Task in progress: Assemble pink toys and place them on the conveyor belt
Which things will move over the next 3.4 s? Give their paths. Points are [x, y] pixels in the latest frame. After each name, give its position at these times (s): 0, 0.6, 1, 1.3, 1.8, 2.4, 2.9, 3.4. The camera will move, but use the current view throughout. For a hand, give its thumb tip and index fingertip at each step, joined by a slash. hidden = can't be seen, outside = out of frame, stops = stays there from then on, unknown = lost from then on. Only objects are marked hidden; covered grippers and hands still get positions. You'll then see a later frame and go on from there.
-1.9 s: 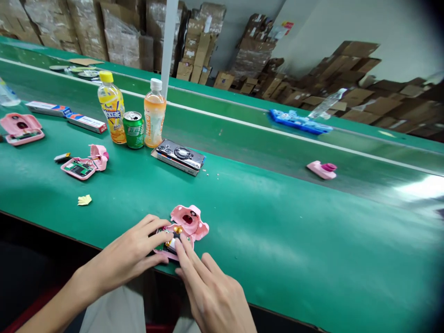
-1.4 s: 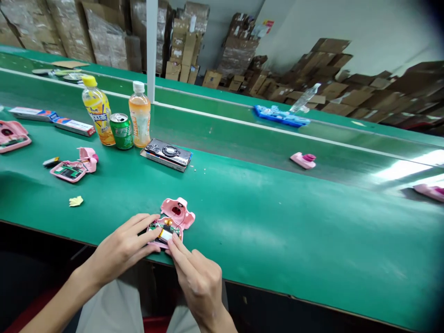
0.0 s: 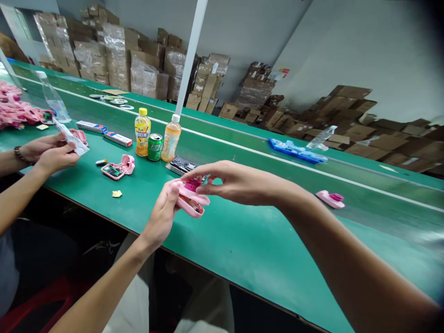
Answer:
pink toy camera: [190, 197] [192, 186] [197, 191] [202, 200] [227, 194] [286, 173] stops
pink toy camera: [118, 168] [118, 168] [118, 168] [118, 168] [118, 168] [133, 172] [201, 226] [211, 222]
small silver battery: [101, 162] [101, 162] [101, 162] [101, 162] [101, 162] hidden hidden [173, 209]
left hand: [176, 182]/[185, 180] [176, 182]/[178, 178] [180, 184]/[178, 178] [183, 190]/[183, 187] [187, 213]/[180, 190] [136, 166]/[133, 165] [178, 208]/[183, 201] [176, 211]/[179, 210]
right hand: [193, 187]/[183, 184] [191, 194]/[188, 186] [198, 203]/[196, 200] [199, 212]/[207, 209] [235, 200]/[237, 202] [255, 180]/[264, 177] [216, 234]/[224, 219] [179, 207]/[177, 207]

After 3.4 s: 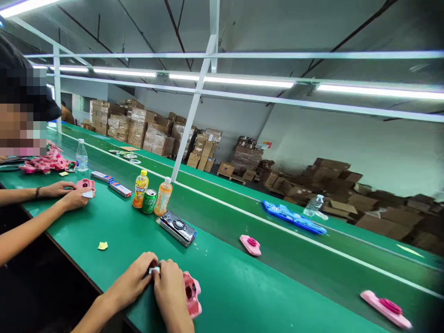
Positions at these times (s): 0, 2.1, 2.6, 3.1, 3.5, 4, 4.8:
pink toy camera: [189, 292] [170, 291] [166, 292] [171, 290] [174, 284] [170, 294] [172, 299]
small silver battery: [154, 270] [151, 269] [144, 270] [159, 298] [162, 313] [175, 329] outside
left hand: [154, 271]/[157, 270] [152, 256]/[157, 254] [151, 261]/[153, 253] [161, 291]/[168, 269] [157, 297]/[171, 266] [160, 310]/[169, 274] [154, 295]/[160, 301]

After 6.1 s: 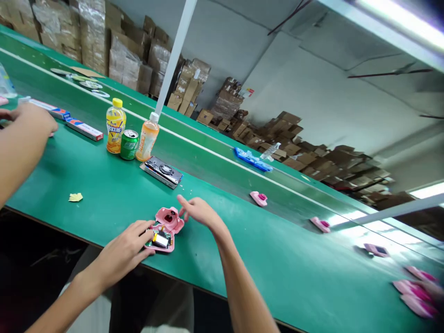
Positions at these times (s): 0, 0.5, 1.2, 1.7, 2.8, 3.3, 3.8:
pink toy camera: [164, 231] [159, 222] [162, 203] [167, 202] [169, 212] [192, 217] [223, 177]
small silver battery: [160, 240] [155, 230] hidden hidden hidden hidden hidden
left hand: [152, 248]/[159, 237] [149, 228]/[148, 206] [148, 191]/[160, 191] [152, 196]/[158, 191] [162, 202]/[159, 200] [150, 231]/[146, 207] [78, 124]/[77, 112]
right hand: [175, 204]/[179, 223] [163, 210]/[164, 208] [174, 191]/[169, 192] [163, 208]/[165, 201] [181, 222]/[182, 214] [205, 219]/[202, 220] [219, 176]/[233, 177]

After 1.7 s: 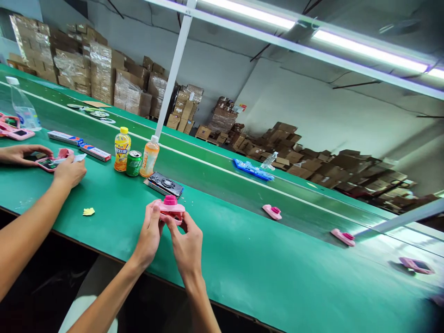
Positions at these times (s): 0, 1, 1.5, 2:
pink toy camera: [169, 209] [172, 219] [194, 225] [222, 187]
left hand: [156, 204]/[161, 201] [164, 210]/[162, 209] [155, 234]/[151, 216] [96, 148]/[94, 139]
right hand: [166, 214]/[167, 209] [182, 227]/[183, 221] [205, 225]/[204, 228] [218, 186]/[233, 187]

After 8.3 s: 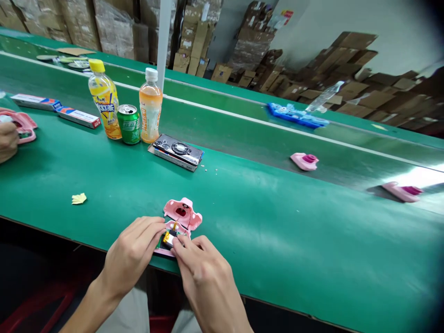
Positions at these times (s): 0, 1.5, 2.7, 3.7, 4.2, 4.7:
pink toy camera: [177, 227] [175, 235] [161, 200] [184, 206] [181, 204] [240, 160]
left hand: [160, 230]/[169, 227] [162, 253]/[171, 246] [127, 192]/[153, 180] [167, 201]/[169, 184] [173, 197]/[169, 185] [152, 230]/[137, 203]
right hand: [182, 247]/[171, 248] [154, 220]/[186, 217] [176, 214]/[182, 211] [193, 224]/[193, 215] [192, 217]/[203, 206] [242, 168]/[248, 173]

